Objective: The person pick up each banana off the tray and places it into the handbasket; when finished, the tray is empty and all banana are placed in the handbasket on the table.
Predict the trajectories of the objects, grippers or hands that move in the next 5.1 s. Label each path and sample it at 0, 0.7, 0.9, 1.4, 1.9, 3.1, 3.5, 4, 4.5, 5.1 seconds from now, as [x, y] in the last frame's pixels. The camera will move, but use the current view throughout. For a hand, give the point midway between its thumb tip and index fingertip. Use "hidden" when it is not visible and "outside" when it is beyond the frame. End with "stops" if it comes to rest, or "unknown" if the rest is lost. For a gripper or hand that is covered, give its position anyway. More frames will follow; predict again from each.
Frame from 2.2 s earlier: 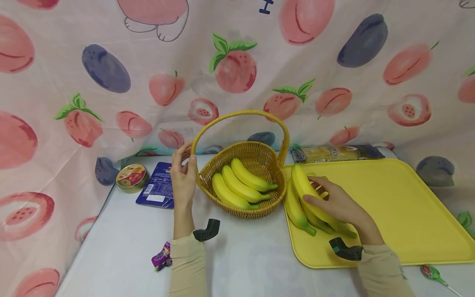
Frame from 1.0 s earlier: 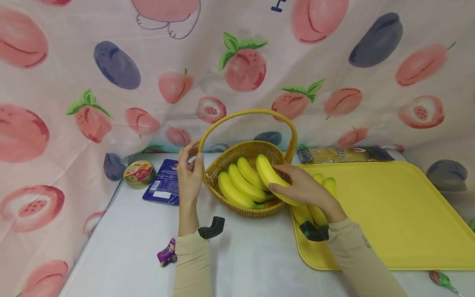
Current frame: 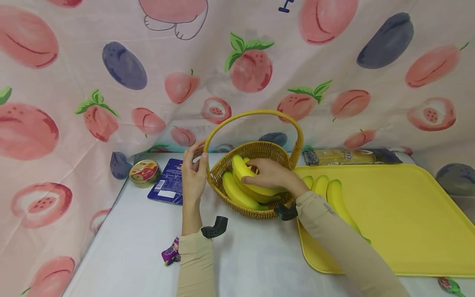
yellow banana: [246, 179] [235, 190] stops
yellow banana: [340, 207] [340, 207] [340, 207] [340, 207] [340, 207] [340, 207] [340, 207] [340, 207] [348, 214] [347, 212]
right hand: [244, 173] [229, 183] [228, 185] [230, 178] [249, 177] [310, 178] [329, 185] [335, 195] [338, 200] [336, 197]

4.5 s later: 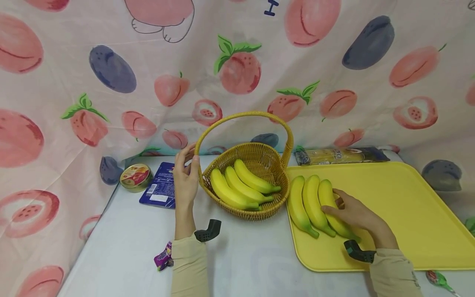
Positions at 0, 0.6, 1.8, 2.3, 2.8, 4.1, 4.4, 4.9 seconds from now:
yellow banana: [330, 210] [329, 207] [299, 195] [281, 183] [260, 175] [238, 183] stops
right hand: [329, 199] [327, 195] [298, 190] [281, 180] [259, 172] [232, 177] [232, 177] [244, 171]

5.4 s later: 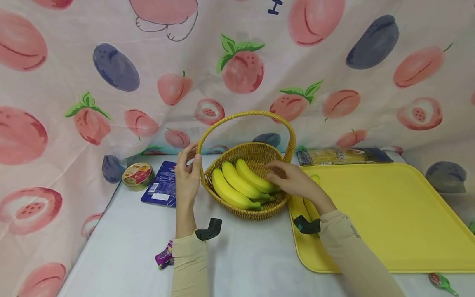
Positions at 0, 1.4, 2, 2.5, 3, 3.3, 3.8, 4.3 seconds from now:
yellow banana: [312, 209] [312, 209] [313, 206] [314, 206] [314, 203] [313, 200] [308, 198] [302, 197]
right hand: [266, 171] [318, 188] [314, 195] [314, 195] [316, 191] [314, 189] [309, 190] [305, 193]

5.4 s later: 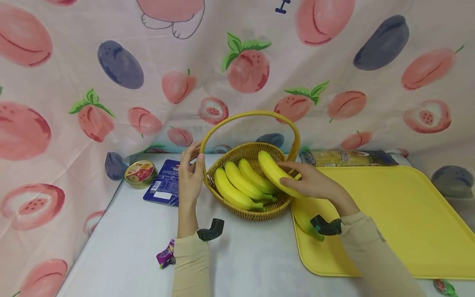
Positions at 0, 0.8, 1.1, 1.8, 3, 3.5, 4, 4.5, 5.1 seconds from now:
yellow banana: [275, 175] [259, 170] [255, 171] [250, 174] stops
yellow banana: [301, 214] [301, 214] [301, 214] [301, 214] [301, 214] [301, 214] [301, 214] [302, 212] [313, 201]
right hand: [278, 172] [261, 166] [256, 167] [250, 169] [282, 170] [301, 183] [307, 191] [302, 199] [315, 193]

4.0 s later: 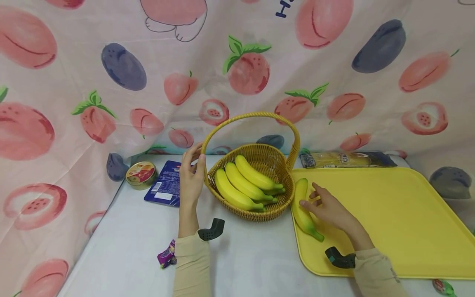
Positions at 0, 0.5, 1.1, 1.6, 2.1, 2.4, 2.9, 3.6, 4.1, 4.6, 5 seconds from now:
yellow banana: [301, 212] [302, 211] [313, 200] [306, 195] [283, 173] [271, 168] [257, 163] stops
right hand: [306, 192] [302, 199] [315, 193] [310, 194] [289, 173] [276, 168] [260, 161] stops

